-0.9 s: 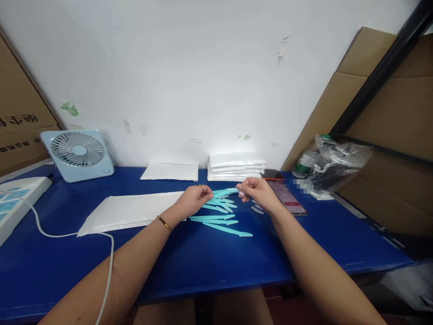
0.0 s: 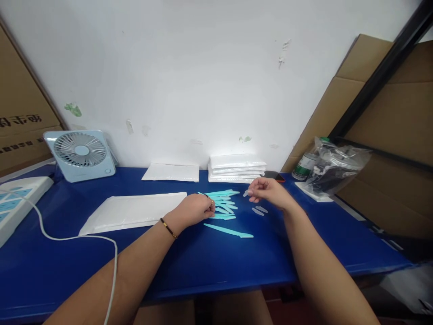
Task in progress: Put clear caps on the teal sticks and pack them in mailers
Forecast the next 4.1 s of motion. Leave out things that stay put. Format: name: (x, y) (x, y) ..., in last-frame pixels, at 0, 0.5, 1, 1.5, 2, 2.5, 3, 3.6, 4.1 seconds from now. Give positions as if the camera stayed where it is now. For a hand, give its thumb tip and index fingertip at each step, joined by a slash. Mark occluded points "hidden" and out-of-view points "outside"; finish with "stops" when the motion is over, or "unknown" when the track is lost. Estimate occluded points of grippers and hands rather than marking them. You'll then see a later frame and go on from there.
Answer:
left hand: (212, 214)/(210, 217) (218, 200)/(215, 204) (214, 201)/(214, 201) (210, 209)/(209, 214) (210, 200)/(211, 204) (219, 202)/(221, 197) (222, 218)/(219, 221) (215, 201)/(214, 207) (216, 210)/(213, 198)
right hand: (249, 193)/(250, 191) (246, 186)/(252, 191) (249, 193)/(249, 194) (256, 203)/(254, 202) (241, 198)/(235, 197) (237, 197)/(232, 196) (250, 208)/(251, 206) (240, 208)/(239, 207) (222, 212)/(219, 194)

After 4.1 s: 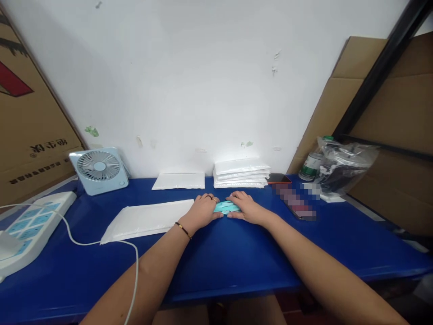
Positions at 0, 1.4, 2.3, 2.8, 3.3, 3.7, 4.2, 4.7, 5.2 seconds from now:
white padded mailer: (149, 219) (149, 219) (149, 219) (149, 219) (149, 219) (147, 224) (200, 207) (201, 215) (205, 218)
bunch of teal sticks: (225, 208) (238, 225) (236, 237) (233, 206) (227, 213) (252, 203) (264, 198) (252, 214) (238, 217)
left hand: (223, 215)/(219, 203) (237, 218)/(237, 207) (227, 228)/(226, 228) (246, 205)/(240, 194) (239, 209)/(235, 201) (185, 226)/(185, 220) (165, 208)/(145, 198) (217, 235)/(215, 197) (224, 231)/(225, 205)
right hand: (229, 217)/(225, 199) (220, 211)/(225, 210) (240, 234)/(237, 228) (219, 215)/(219, 207) (218, 224)/(219, 225) (241, 205)/(246, 211) (254, 201)/(257, 208) (263, 214)/(263, 212) (242, 213)/(237, 208)

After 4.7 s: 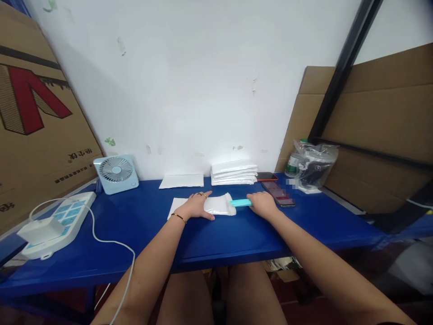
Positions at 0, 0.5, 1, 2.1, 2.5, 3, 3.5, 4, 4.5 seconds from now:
white padded mailer: (202, 208) (204, 208) (203, 208) (204, 206) (220, 218) (220, 218) (219, 217) (218, 216) (211, 210)
bunch of teal sticks: (242, 203) (231, 207) (239, 204) (223, 222) (223, 239) hidden hidden hidden hidden
left hand: (214, 219)/(213, 191) (220, 216)/(220, 197) (221, 220)/(220, 193) (213, 233)/(214, 216) (211, 243)/(213, 242) (213, 251)/(215, 250) (215, 249)/(216, 249) (215, 249)/(217, 249) (214, 226)/(213, 228)
right hand: (252, 203)/(251, 202) (234, 203)/(231, 199) (255, 186)/(246, 188) (232, 220)/(231, 218) (237, 252)/(239, 254) (214, 242)/(207, 229) (218, 244)/(210, 227) (223, 236)/(214, 223) (229, 221)/(232, 226)

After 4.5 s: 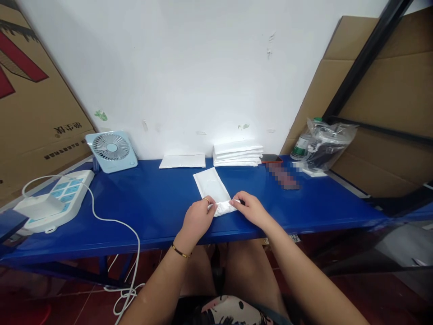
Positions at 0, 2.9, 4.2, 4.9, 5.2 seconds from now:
white padded mailer: (213, 190) (236, 138) stops
white padded mailer: (183, 161) (186, 160) (217, 152) (197, 149) (217, 146)
left hand: (215, 205)/(214, 207) (184, 185)/(183, 176) (231, 147)/(219, 134) (198, 141)/(187, 135) (222, 140)/(213, 132)
right hand: (231, 201)/(234, 205) (204, 164)/(202, 163) (229, 161)/(225, 166) (241, 161)/(242, 170) (237, 164)/(237, 171)

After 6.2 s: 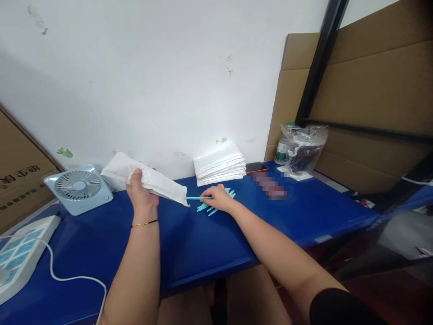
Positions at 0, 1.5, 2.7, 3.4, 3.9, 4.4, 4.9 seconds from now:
white padded mailer: (145, 179) (149, 192) (138, 222) stops
bunch of teal sticks: (215, 202) (215, 202) (216, 203) (209, 216) stops
left hand: (138, 170)/(138, 168) (130, 185)/(138, 182) (216, 212)/(215, 199) (205, 212)/(208, 207) (199, 200)/(200, 202) (199, 202)/(198, 200) (201, 206)/(199, 209)
right hand: (201, 200)/(200, 203) (205, 192)/(203, 189) (228, 209)/(220, 194) (256, 175)/(254, 170) (220, 189)/(217, 190) (221, 192)/(221, 193) (223, 199)/(224, 198)

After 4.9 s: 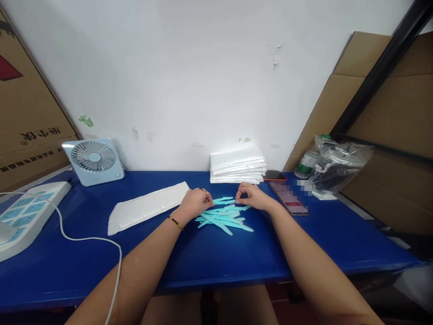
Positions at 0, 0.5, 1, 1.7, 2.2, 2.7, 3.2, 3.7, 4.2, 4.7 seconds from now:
left hand: (213, 204)/(210, 207) (220, 208)/(214, 209) (213, 201)/(210, 205) (209, 203)/(206, 206) (217, 209)/(213, 211) (210, 206)/(207, 201) (207, 203)/(206, 204) (214, 214)/(212, 216) (215, 219)/(211, 218) (214, 209)/(211, 207)
right hand: (237, 201)/(238, 200) (230, 207)/(231, 205) (239, 197)/(241, 197) (240, 202)/(243, 200) (243, 211)/(245, 207) (237, 209)/(238, 206) (240, 202)/(242, 202) (235, 211)/(238, 210) (236, 216)/(237, 213) (240, 211)/(241, 208)

